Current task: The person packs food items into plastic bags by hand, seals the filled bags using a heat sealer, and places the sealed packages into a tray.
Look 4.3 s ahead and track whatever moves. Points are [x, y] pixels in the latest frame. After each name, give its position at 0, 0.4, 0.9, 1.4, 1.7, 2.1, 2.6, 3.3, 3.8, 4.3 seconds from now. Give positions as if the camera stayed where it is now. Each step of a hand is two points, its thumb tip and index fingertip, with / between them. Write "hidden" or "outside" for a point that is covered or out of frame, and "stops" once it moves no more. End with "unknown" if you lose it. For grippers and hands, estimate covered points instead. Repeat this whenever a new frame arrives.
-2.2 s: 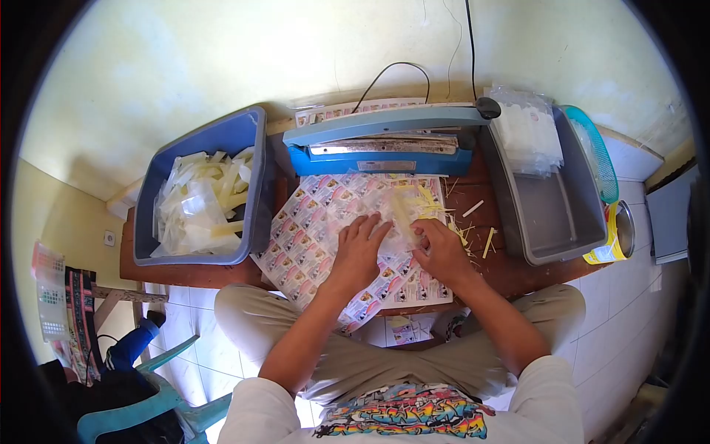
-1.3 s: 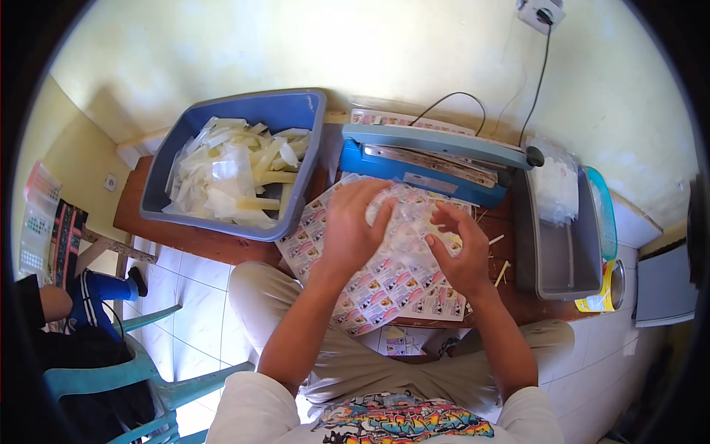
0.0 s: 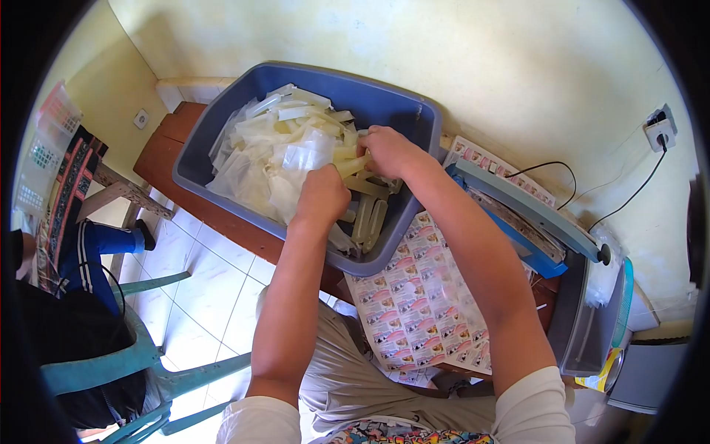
clear plastic bag: [453, 283] [453, 283] [453, 283] [453, 283] [453, 283] [473, 277] [474, 278] [480, 282] [486, 285] [492, 290]
pale yellow food stick: [352, 165] [351, 158] [480, 214] [513, 317] [517, 331] [506, 335] [492, 323] [498, 301] [498, 289] [514, 299]
left hand: [341, 184]/[332, 173] [332, 166]/[331, 150] [433, 210]/[448, 183] [480, 317]/[497, 292] [479, 322]/[497, 299] [493, 309]/[496, 304] [481, 321]/[491, 311] [470, 309]/[483, 304] [473, 312]/[485, 305] [497, 299]/[497, 290]
right hand: [369, 168]/[365, 153] [362, 158]/[361, 136] [480, 230]/[486, 201] [514, 329]/[515, 307] [516, 341]/[520, 321] [504, 344]/[508, 327] [485, 327]/[497, 318] [484, 325]/[507, 299] [487, 319]/[503, 299] [506, 322]/[521, 302]

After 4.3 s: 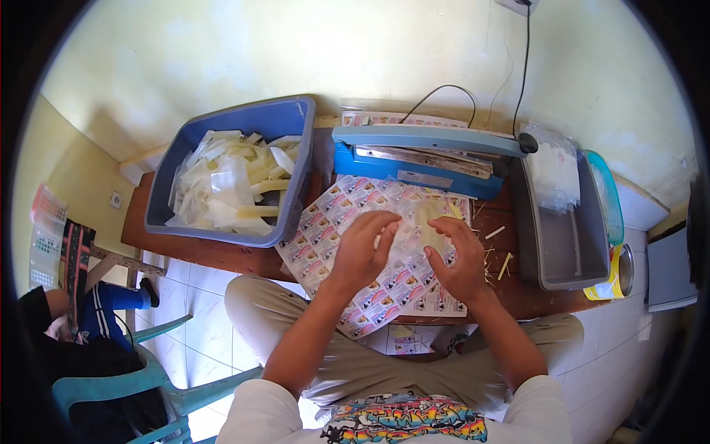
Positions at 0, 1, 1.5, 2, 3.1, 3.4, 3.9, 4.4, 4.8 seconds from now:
pale yellow food stick: hidden [261, 186] [257, 178] [246, 155] [452, 253] [450, 262] [430, 257] [416, 242] [418, 231]
left hand: [396, 227]/[398, 220] [246, 189]/[251, 180] [247, 189]/[253, 181] [226, 167]/[234, 146] [413, 253]/[420, 230] [418, 241]/[415, 234] [408, 252]/[413, 234] [401, 253]/[410, 229] [399, 254]/[411, 230]
right hand: [429, 250]/[431, 223] [273, 189]/[267, 176] [267, 182]/[267, 174] [247, 163]/[240, 145] [459, 261]/[464, 250] [453, 269]/[456, 258] [426, 262]/[429, 255] [413, 270]/[415, 252] [417, 260]/[424, 228]

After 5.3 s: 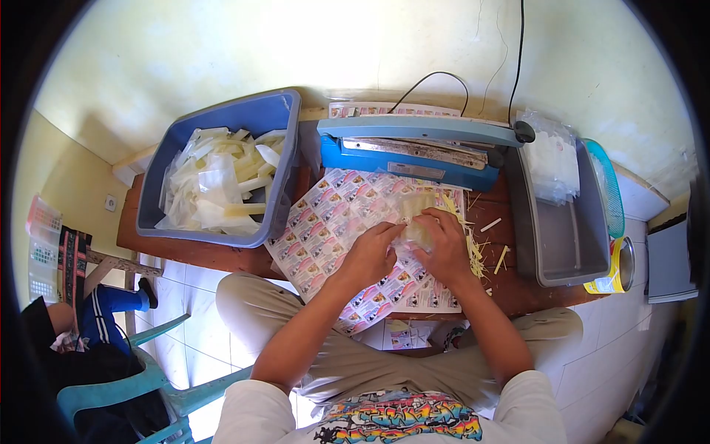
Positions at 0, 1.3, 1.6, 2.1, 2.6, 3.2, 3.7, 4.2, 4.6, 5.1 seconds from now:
pale yellow food stick: hidden hidden hidden [257, 181] [247, 168] [259, 154] [419, 225] [447, 259] [429, 258] [419, 250]
left hand: [391, 252]/[404, 225] [221, 168]/[232, 148] [229, 176]/[239, 162] [236, 184]/[244, 175] [235, 175]/[239, 165] [259, 166]/[250, 151] [397, 233]/[398, 210] [410, 244]/[411, 235] [410, 243]/[411, 235] [394, 245]/[402, 226]
right hand: [416, 248]/[418, 219] [261, 158]/[249, 138] [258, 160]/[249, 158] [264, 163]/[264, 164] [242, 155]/[244, 147] [266, 158]/[259, 131] [419, 232]/[425, 217] [454, 267]/[462, 256] [425, 263]/[434, 253] [416, 256]/[425, 250]

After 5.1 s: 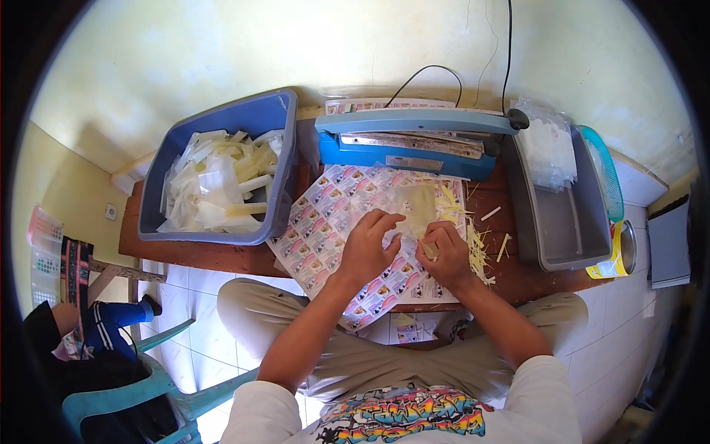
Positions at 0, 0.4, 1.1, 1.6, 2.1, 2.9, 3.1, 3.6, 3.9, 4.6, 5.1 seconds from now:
pale yellow food stick: [420, 240] [400, 219] [400, 212] [401, 210] hidden hidden hidden hidden hidden hidden hidden
pale yellow food stick: hidden hidden hidden hidden hidden hidden hidden [238, 168] [227, 164] [283, 128] [430, 215]
left hand: [396, 236]/[402, 217] [398, 238]/[403, 217] [389, 244]/[399, 213] [388, 245]/[398, 214] [394, 238]/[403, 209] [219, 161]/[225, 138] [218, 170]/[224, 148] [225, 177]/[228, 161] [227, 168]/[223, 156] [275, 135]/[276, 131] [404, 251]/[400, 221]
right hand: [418, 246]/[427, 240] [407, 255]/[409, 236] [418, 240]/[421, 200] [414, 243]/[412, 206] [416, 247]/[416, 201] [243, 154]/[231, 123] [241, 159]/[233, 140] [251, 172]/[242, 163] [229, 162]/[231, 155] [271, 130]/[271, 125] [424, 214]/[424, 208]

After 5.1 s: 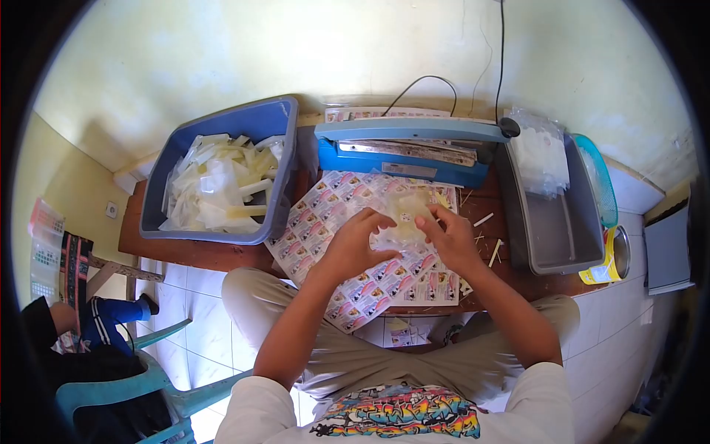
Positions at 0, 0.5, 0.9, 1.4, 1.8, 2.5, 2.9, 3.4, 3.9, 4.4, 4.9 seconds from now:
clear plastic bag: [404, 218] [407, 219] [402, 217] [404, 217] [403, 217] [398, 211] [404, 219] [406, 222] [405, 220] [415, 208] [418, 182]
pale yellow food stick: [423, 220] [420, 260] [409, 242] [395, 235] [389, 231] [383, 216] hidden hidden hidden hidden hidden
left hand: [397, 254]/[394, 225] [396, 239]/[390, 233] [393, 246]/[390, 236] [387, 251]/[386, 221] [382, 254]/[385, 222] [393, 263]/[396, 231] [391, 253]/[401, 228] [384, 263]/[396, 238] [385, 255]/[389, 249] [383, 211]/[384, 205] [392, 158]/[395, 156]
right hand: [417, 218]/[417, 213] [424, 265]/[426, 251] [404, 253]/[413, 234] [400, 264]/[401, 243] [395, 260]/[401, 240] [403, 248]/[405, 219] [435, 242]/[430, 221] [448, 252]/[445, 229] [442, 247]/[439, 240] [445, 203]/[446, 200] [457, 166]/[452, 165]

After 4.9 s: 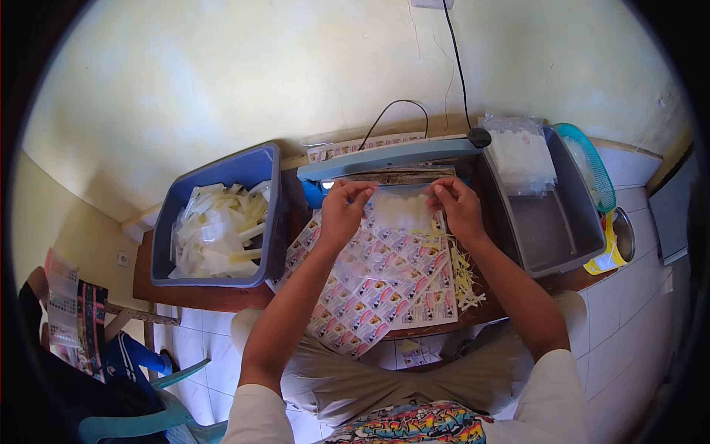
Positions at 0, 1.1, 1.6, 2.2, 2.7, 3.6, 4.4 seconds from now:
left hand: [370, 190]/[373, 187] [378, 209]/[387, 181] [381, 207]/[379, 177] [392, 219]/[385, 190] [402, 222]/[383, 185] unknown
right hand: [435, 186]/[430, 186] [426, 204]/[421, 179] [422, 206]/[428, 172] [418, 211]/[430, 206] [419, 202]/[428, 203] [427, 194]/[421, 200] [445, 186]/[448, 166]

